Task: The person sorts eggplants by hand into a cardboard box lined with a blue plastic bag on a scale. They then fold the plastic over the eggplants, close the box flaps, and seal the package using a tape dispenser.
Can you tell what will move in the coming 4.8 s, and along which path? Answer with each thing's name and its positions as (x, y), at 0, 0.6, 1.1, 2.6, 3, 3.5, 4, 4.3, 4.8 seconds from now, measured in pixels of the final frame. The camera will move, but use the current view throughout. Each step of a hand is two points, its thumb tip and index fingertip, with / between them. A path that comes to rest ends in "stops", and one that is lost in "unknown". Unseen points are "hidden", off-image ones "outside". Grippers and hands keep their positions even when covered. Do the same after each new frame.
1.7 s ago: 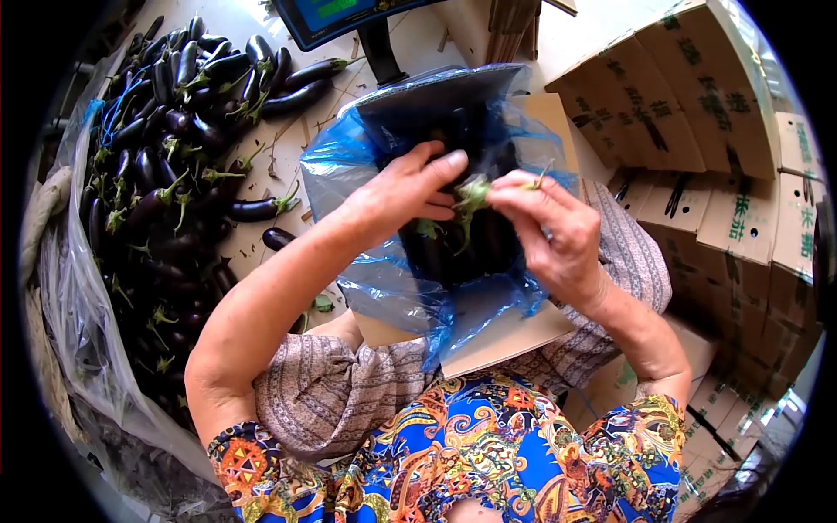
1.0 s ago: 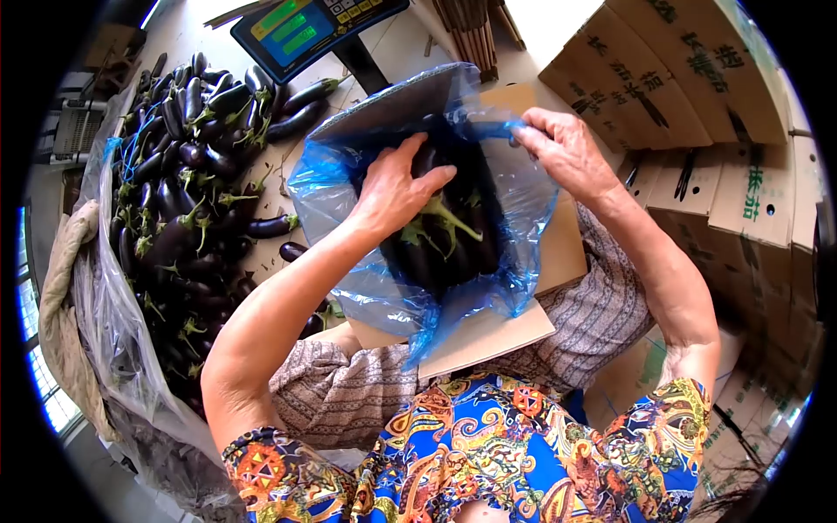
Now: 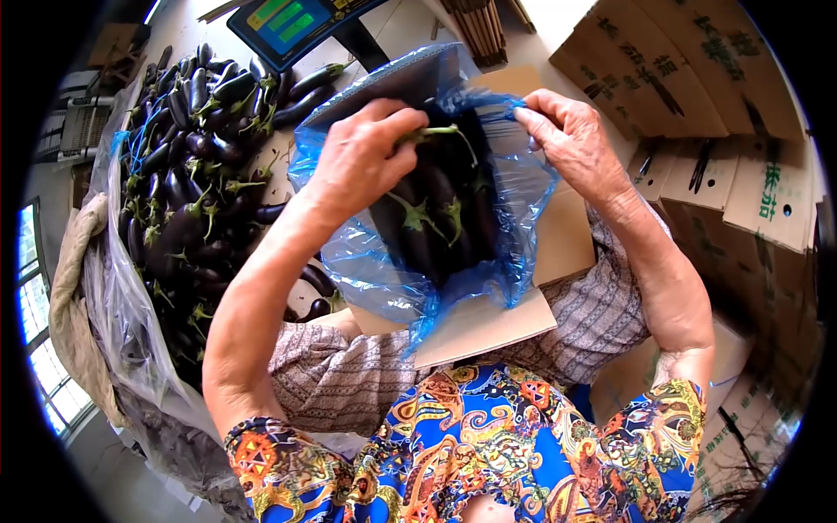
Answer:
long-stemmed purple eggplant: (400, 160) (432, 236) (375, 233) (414, 269) (417, 266) (417, 266) (417, 266) (417, 266) hidden
blue plastic liner bag: (429, 209) (416, 202) (416, 202) (416, 202) (416, 202) (400, 217) (399, 234) (422, 208) (442, 240)
left hand: (405, 140)/(422, 117) (410, 206)/(419, 202) (360, 194)/(363, 181) (405, 247)/(408, 233) (318, 157)/(278, 112) (278, 197)/(278, 186) (308, 248)/(307, 206) (395, 283)/(406, 262) (413, 268)/(424, 262)
right hand: (515, 111)/(515, 118) (478, 185)/(476, 151) (413, 239)/(432, 218) (435, 244)/(437, 207) (453, 147)/(467, 91) (495, 198)/(490, 202) (496, 230)/(494, 218) (461, 288)/(457, 269) (494, 241)/(482, 232)

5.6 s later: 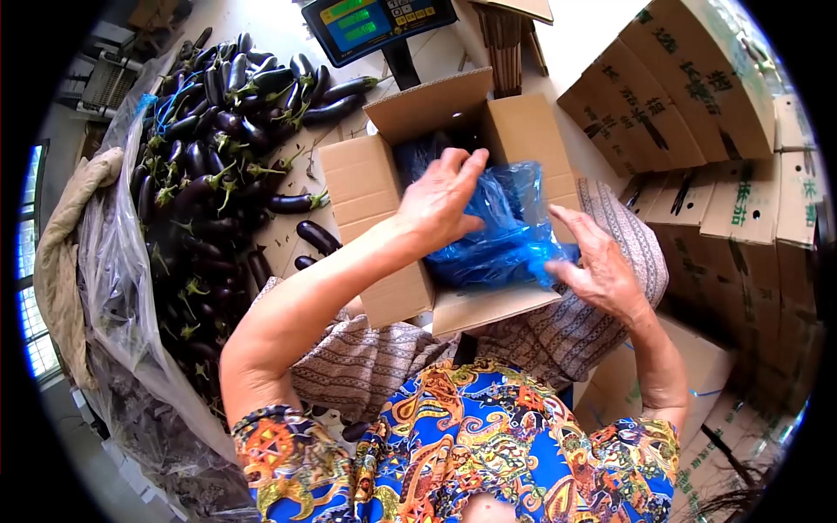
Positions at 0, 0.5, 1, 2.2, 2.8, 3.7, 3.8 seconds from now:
blue plastic liner bag: (490, 225) (468, 216) (460, 216) (449, 181) (458, 207) (446, 186) (445, 186)
left hand: (468, 211)/(485, 150) (423, 162)/(426, 148) (395, 200)/(405, 188) (486, 299)/(498, 291) (428, 182)/(432, 178) (473, 230)/(488, 211) (480, 220)/(491, 202)
right hand: (552, 263)/(555, 217) (506, 236)/(523, 180) (504, 180)/(494, 176) (444, 224)/(442, 220) (482, 213)/(484, 209) (454, 186)/(460, 182) (459, 182)/(463, 179)

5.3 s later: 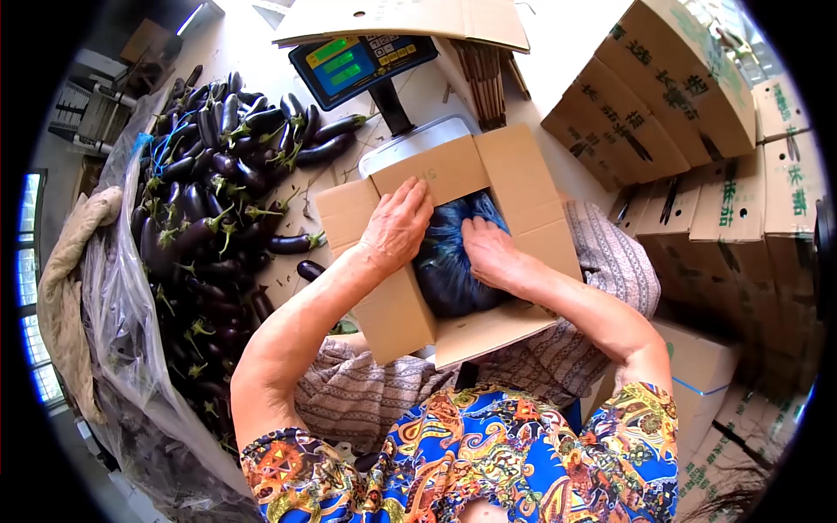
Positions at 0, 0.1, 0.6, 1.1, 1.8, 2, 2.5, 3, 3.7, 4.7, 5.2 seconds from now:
blue plastic liner bag: (455, 251) (455, 254) (458, 259) (458, 258) (464, 238) (468, 235) (466, 233) (466, 233) (466, 233) hidden hidden
cardboard produce box: (450, 243) (449, 246) (450, 247) (448, 248) (448, 244) (449, 242) (451, 240) (439, 247) (441, 222) stops
left hand: (419, 222)/(430, 197) (418, 222)/(428, 198) (436, 255)/(428, 194) (439, 253)/(429, 195) (450, 287)/(441, 205) (449, 289)/(443, 203) (449, 287)/(442, 202) (444, 276)/(438, 200) (404, 155)/(357, 121) (436, 168)/(421, 127) (427, 158)/(420, 127)
right hand: (477, 250)/(470, 232) (485, 246)/(477, 229) (468, 244)/(467, 221) (489, 274)/(484, 230) (497, 250)/(495, 209) (508, 203)/(504, 185) (497, 184)/(545, 124) (465, 253)/(459, 214) (456, 224)/(481, 172) (464, 222)/(481, 176) (509, 253)/(503, 182)

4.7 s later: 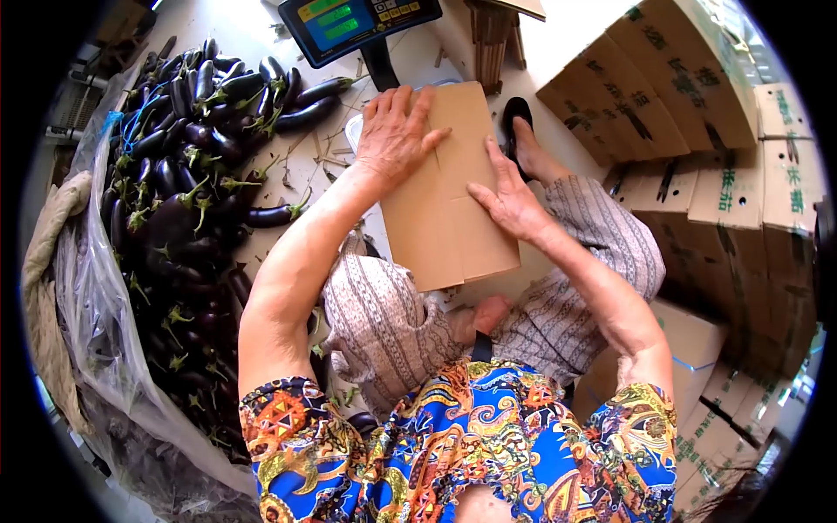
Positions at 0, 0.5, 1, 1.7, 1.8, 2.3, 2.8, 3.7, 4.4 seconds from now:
yellow tape dispenser: (572, 240) (572, 240) (572, 240) (572, 240) (570, 233) (600, 201) (550, 135) (396, 149) (368, 150)
left hand: (442, 130)/(428, 86) (433, 120)/(426, 86) (430, 125)/(427, 88) (431, 99)/(422, 87) (439, 100)/(430, 89) (449, 96)/(435, 91) (480, 95)/(472, 96) (292, 187)/(303, 197) (382, 185)/(384, 193)
right hand: (471, 190)/(490, 141) (524, 224)/(517, 149) (475, 225)/(448, 164) (565, 250)/(579, 218) (561, 267)/(576, 235) (588, 233)/(600, 208) (538, 191)/(556, 139) (504, 190)/(473, 136) (484, 185)/(461, 138)

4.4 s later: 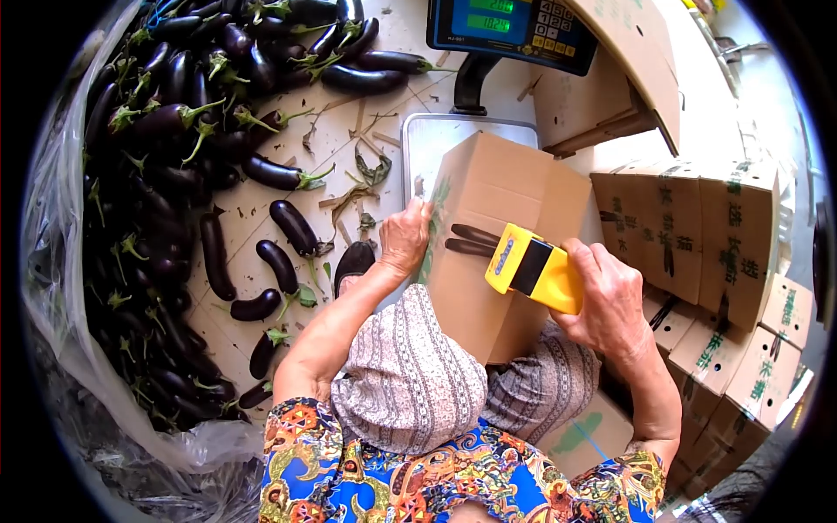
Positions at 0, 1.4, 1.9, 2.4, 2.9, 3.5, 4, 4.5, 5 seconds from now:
cardboard produce box: (494, 242) (540, 262) (537, 261) (523, 258) (530, 263) (528, 262) (519, 254) (550, 262) (511, 257)
yellow tape dispenser: (535, 268) (602, 290) (610, 294) (613, 295) (610, 291) (609, 291) (617, 288) (621, 289) (611, 293)
left hand: (425, 207)/(420, 214) (518, 182)/(534, 146) (520, 185)/(537, 148) (539, 188)/(536, 148) (534, 169)/(534, 140) (470, 314)/(498, 300) (434, 303)/(482, 299) (550, 181)/(563, 152) (519, 174)/(520, 141)

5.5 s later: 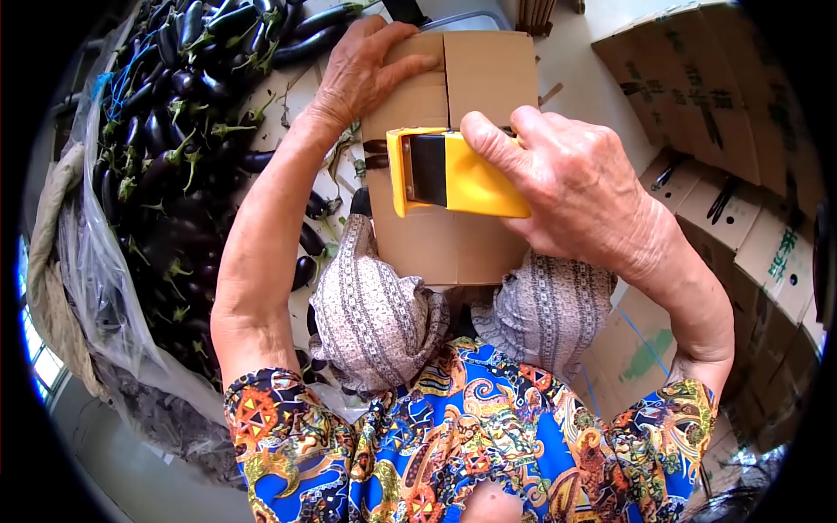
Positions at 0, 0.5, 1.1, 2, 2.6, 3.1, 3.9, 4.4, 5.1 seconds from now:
cardboard produce box: (449, 157) (452, 155) (453, 156) (453, 161) (472, 144) (436, 129) (448, 125) (480, 149) (426, 127)
yellow tape dispenser: (455, 173) (461, 172) (469, 172) (562, 163) (512, 144) (415, 112) (548, 170) (577, 177) (490, 145)
left hand: (424, 60)/(414, 33) (441, 64)/(417, 31) (484, 70)/(449, 37) (375, 116)/(394, 109) (378, 95)/(398, 104) (375, 82)/(373, 64) (372, 70)/(380, 92) (398, 89)/(435, 104) (366, 81)/(371, 51)
right hand: (510, 197)/(477, 124) (515, 197)/(483, 118) (529, 199)/(494, 124) (566, 177)/(569, 142) (569, 181)/(565, 130) (463, 149)/(469, 89) (551, 186)/(564, 159) (609, 207)/(616, 164) (542, 186)/(551, 131)

